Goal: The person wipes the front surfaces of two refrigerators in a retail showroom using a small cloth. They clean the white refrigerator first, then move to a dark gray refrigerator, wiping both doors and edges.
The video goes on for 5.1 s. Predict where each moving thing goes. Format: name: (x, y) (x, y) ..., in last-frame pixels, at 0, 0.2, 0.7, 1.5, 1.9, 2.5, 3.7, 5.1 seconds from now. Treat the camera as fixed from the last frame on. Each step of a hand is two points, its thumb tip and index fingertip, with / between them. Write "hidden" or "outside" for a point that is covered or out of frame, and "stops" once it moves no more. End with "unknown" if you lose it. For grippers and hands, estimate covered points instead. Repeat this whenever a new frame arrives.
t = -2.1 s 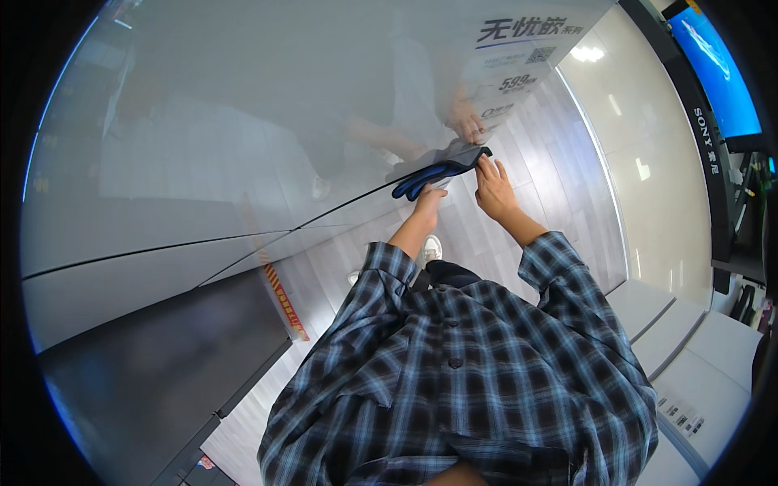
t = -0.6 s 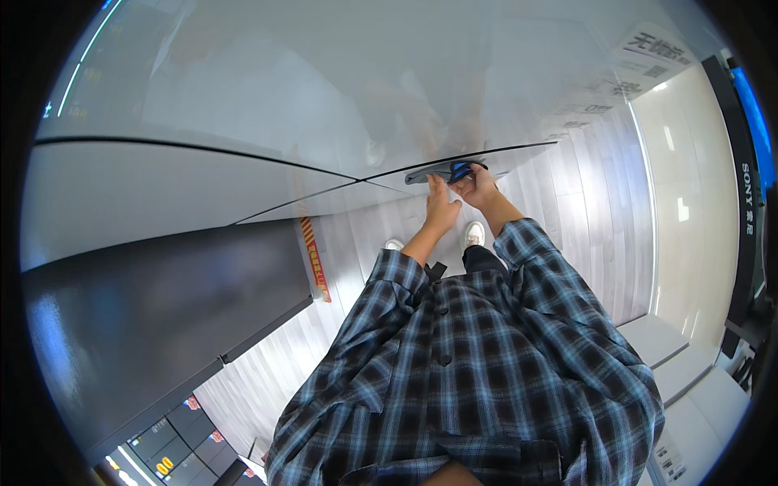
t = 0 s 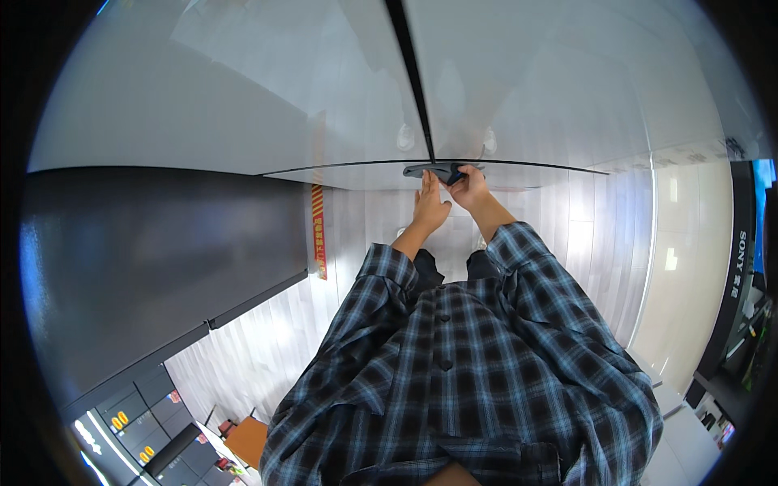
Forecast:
gray and blue cleaning cloth: (442, 173) (442, 169) (425, 153) (395, 151) (408, 156) (526, 233) (559, 246) (500, 222)
right hand: (459, 167)/(451, 160) (456, 164)/(450, 158) (437, 152)/(431, 145) (403, 150)/(399, 141) (423, 158)/(418, 148) (538, 238)/(532, 235) (570, 256)/(568, 254) (528, 222)/(520, 216)

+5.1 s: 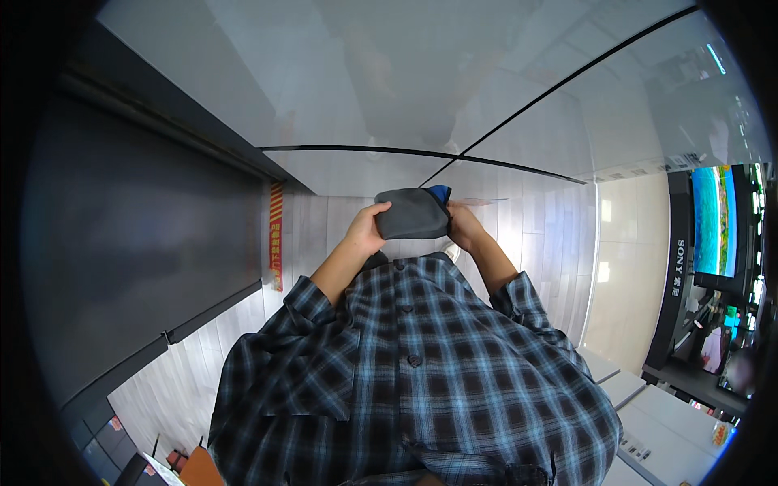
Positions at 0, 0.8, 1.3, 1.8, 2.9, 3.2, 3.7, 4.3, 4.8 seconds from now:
gray and blue cleaning cloth: (412, 213) (363, 214) (295, 179) (310, 178) (362, 173) (370, 175) (448, 176) (493, 185) (494, 225)
left hand: (388, 202)/(396, 201) (340, 191)/(362, 197) (286, 181)/(294, 175) (285, 175)/(298, 164) (336, 163)/(345, 161) (329, 171)/(336, 168) (415, 172)/(419, 175) (467, 180)/(472, 182) (470, 210)/(471, 213)
right hand: (439, 209)/(431, 204) (376, 214)/(367, 194) (327, 169)/(331, 166) (343, 175)/(341, 156) (411, 159)/(415, 159) (416, 161)/(421, 162) (485, 167)/(485, 170) (521, 181)/(521, 183) (520, 224)/(515, 224)

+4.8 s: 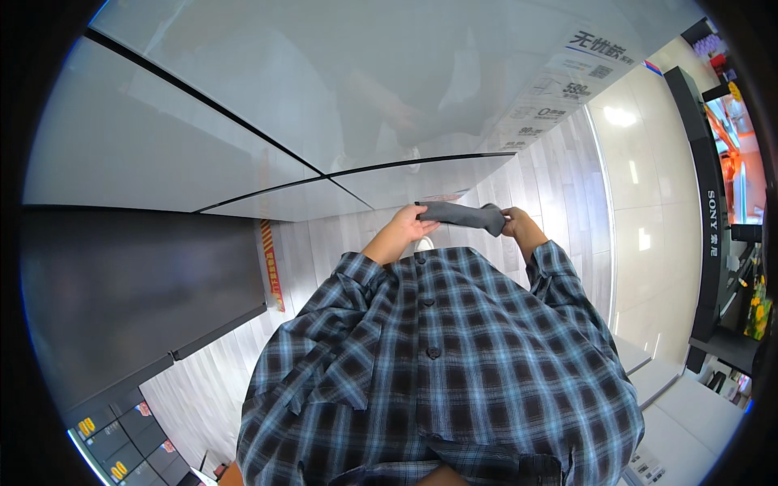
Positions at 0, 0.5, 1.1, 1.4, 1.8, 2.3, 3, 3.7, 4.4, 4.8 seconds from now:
gray and blue cleaning cloth: (462, 215) (447, 172) (442, 142) (438, 119) (433, 73) (454, 14) (510, 95) (486, 143) (460, 172) (441, 201)
left hand: (423, 207)/(429, 208) (398, 170)/(407, 171) (382, 138)/(390, 132) (360, 122)/(364, 107) (317, 82)/(329, 48) (284, 39)/outside (444, 93)/(458, 79) (443, 148)/(449, 138) (414, 179)/(419, 172) (394, 200)/(399, 193)
right hand: (500, 208)/(494, 209) (495, 163)/(486, 165) (508, 135)/(496, 129) (521, 112)/(511, 103) (549, 80)/(541, 58) (648, 44)/(629, 4) (603, 111)/(596, 95) (547, 146)/(544, 138) (510, 170)/(511, 167) (488, 199)/(483, 194)

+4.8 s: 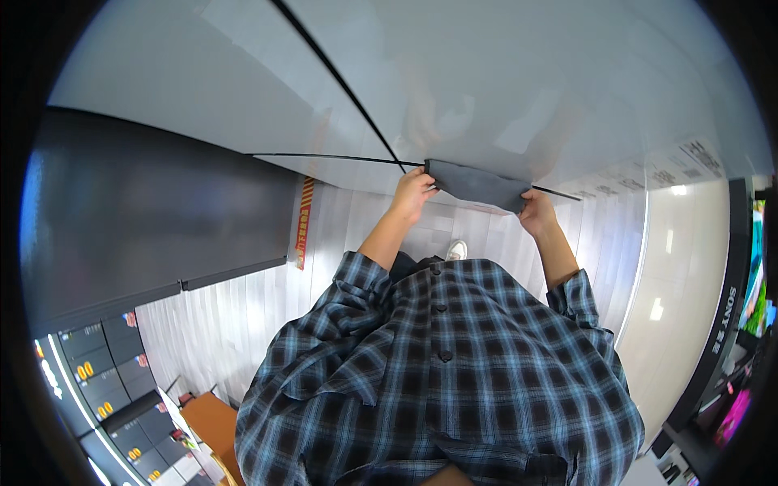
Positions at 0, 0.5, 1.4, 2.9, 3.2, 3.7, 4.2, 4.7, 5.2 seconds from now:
gray and blue cleaning cloth: (478, 186) (449, 171) (442, 149) (370, 242) (329, 270) (278, 349) (254, 356) (257, 374) (238, 418)
left hand: (432, 178)/(438, 170) (403, 151)/(410, 147) (401, 128)/(402, 127) (365, 261)/(357, 258) (323, 291)/(322, 286) (287, 370)/(284, 368) (271, 377)/(271, 379) (278, 384)/(281, 389) (263, 432)/(261, 436)
right hand: (525, 193)/(520, 186) (497, 185)/(494, 183) (494, 168)/(489, 169) (371, 210)/(369, 208) (322, 234)/(320, 235) (259, 328)/(258, 325) (234, 338)/(228, 337) (235, 363)/(234, 366) (218, 406)/(216, 406)

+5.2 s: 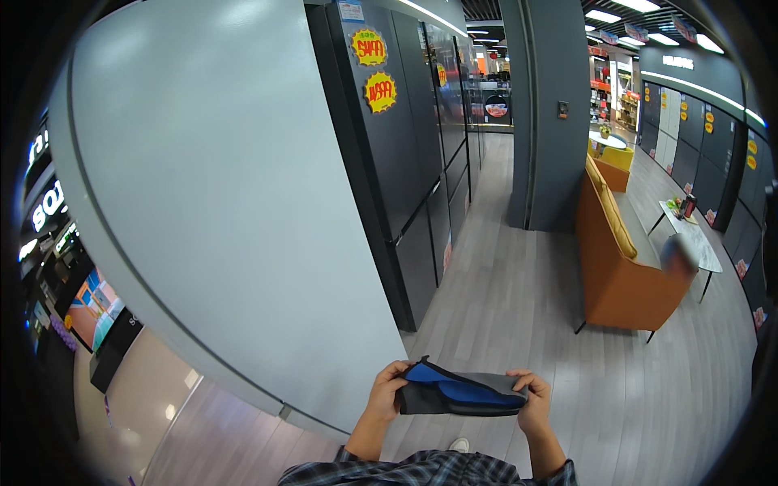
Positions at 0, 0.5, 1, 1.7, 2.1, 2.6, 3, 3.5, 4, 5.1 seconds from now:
gray and blue cleaning cloth: (462, 391) (463, 309) (487, 252) (457, 208) (402, 140) (375, 120) (381, 139) (387, 179) (378, 212) (400, 216)
left hand: (409, 381)/(409, 374) (408, 314)/(415, 315) (460, 267)/(445, 253) (433, 219)/(424, 217) (381, 145)/(372, 141) (361, 122)/(354, 119) (366, 140)/(356, 141) (371, 190)/(366, 195) (363, 228)/(360, 234) (391, 228)/(391, 235)
right hand: (515, 389)/(516, 391) (510, 302)/(512, 298) (517, 250)/(513, 236) (481, 200)/(478, 194) (421, 136)/(421, 135) (388, 112)/(389, 113) (390, 127)/(393, 129) (397, 167)/(400, 169) (390, 196)/(393, 200) (410, 202)/(410, 204)

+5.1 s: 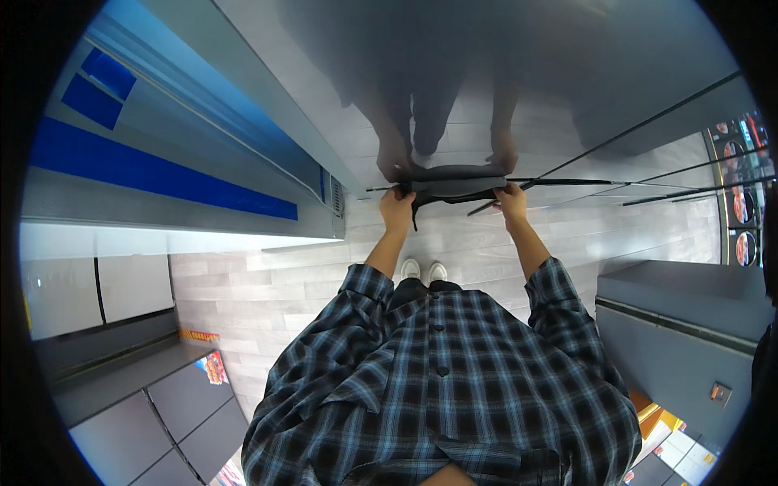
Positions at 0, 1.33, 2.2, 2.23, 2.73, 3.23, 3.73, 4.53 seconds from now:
gray and blue cleaning cloth: (452, 188) (542, 65) (648, 19) (651, 22) (688, 54) (662, 80) (619, 117) (547, 173)
left hand: (413, 193)/(405, 198) (450, 46)/(432, 63) outside outside outside/(631, 2) (621, 34)/(604, 40) (573, 88)/(557, 98) (502, 163)/(495, 171)
right hand: (494, 186)/(495, 185) (633, 92)/(627, 108) (710, 59)/(699, 74) (713, 63)/(702, 77) (730, 88)/(720, 97) (704, 102)/(696, 116) (662, 126)/(655, 137) (585, 170)/(581, 175)

